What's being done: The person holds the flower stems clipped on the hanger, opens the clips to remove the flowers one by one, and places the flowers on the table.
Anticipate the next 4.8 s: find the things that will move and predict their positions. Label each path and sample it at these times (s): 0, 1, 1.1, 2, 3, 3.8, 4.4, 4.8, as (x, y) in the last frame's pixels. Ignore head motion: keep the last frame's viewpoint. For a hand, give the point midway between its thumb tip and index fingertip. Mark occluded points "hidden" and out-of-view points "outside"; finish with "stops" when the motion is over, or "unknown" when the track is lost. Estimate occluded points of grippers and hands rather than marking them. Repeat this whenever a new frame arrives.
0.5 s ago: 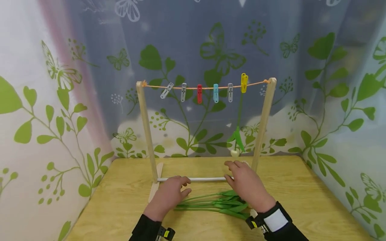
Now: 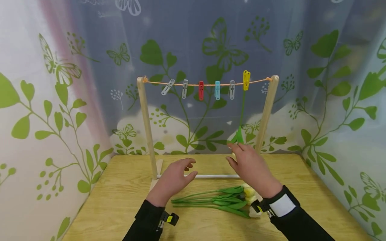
left hand: (197, 165) (207, 137) (208, 135) (220, 121) (230, 112) (238, 108) (241, 105) (243, 103)
right hand: (226, 151) (238, 120) (238, 119) (246, 97) (251, 84) (247, 78) (242, 77) (241, 79)

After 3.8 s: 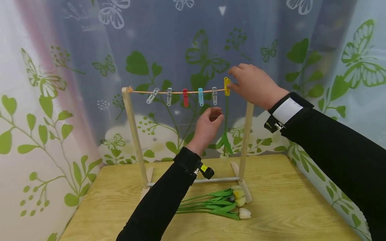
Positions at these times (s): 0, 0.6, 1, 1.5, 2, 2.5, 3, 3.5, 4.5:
white tulip with green stem: (226, 131) (226, 131) (225, 131) (226, 132) (227, 133) (227, 134) (226, 135) (227, 136) (226, 139)
left hand: (222, 112) (224, 109) (227, 107) (227, 105) (227, 105) (228, 106) (228, 107) (228, 108) (229, 110)
right hand: (227, 84) (223, 83) (223, 85) (223, 88) (222, 89) stops

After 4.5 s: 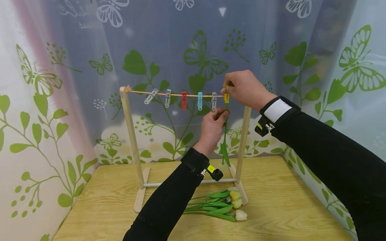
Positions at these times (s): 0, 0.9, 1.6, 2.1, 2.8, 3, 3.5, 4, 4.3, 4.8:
white tulip with green stem: (225, 141) (225, 143) (223, 145) (220, 145) (216, 149) (214, 149) (214, 149) (216, 148) stops
left hand: (228, 111) (227, 115) (225, 118) (220, 119) (215, 122) (212, 123) (209, 122) (207, 121) (201, 124) (191, 131)
right hand: (223, 93) (221, 93) (221, 92) (217, 97) (215, 120) (214, 126) (210, 143) (211, 148) stops

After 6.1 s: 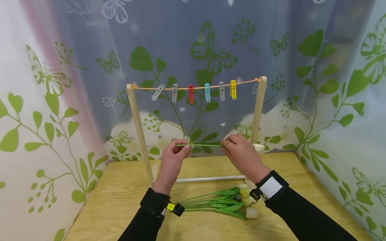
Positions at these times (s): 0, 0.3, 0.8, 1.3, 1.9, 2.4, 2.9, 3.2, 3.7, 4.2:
white tulip with green stem: (220, 146) (219, 150) (220, 151) (217, 156) (214, 164) (213, 170) (214, 172) (214, 176) (211, 192) (212, 195)
left hand: (190, 144) (189, 148) (190, 153) (187, 159) (185, 165) (185, 170) (186, 173) (186, 176) (186, 191) (187, 195)
right hand: (220, 147) (220, 150) (220, 151) (217, 155) (214, 164) (214, 170) (214, 172) (214, 175) (212, 189) (212, 193)

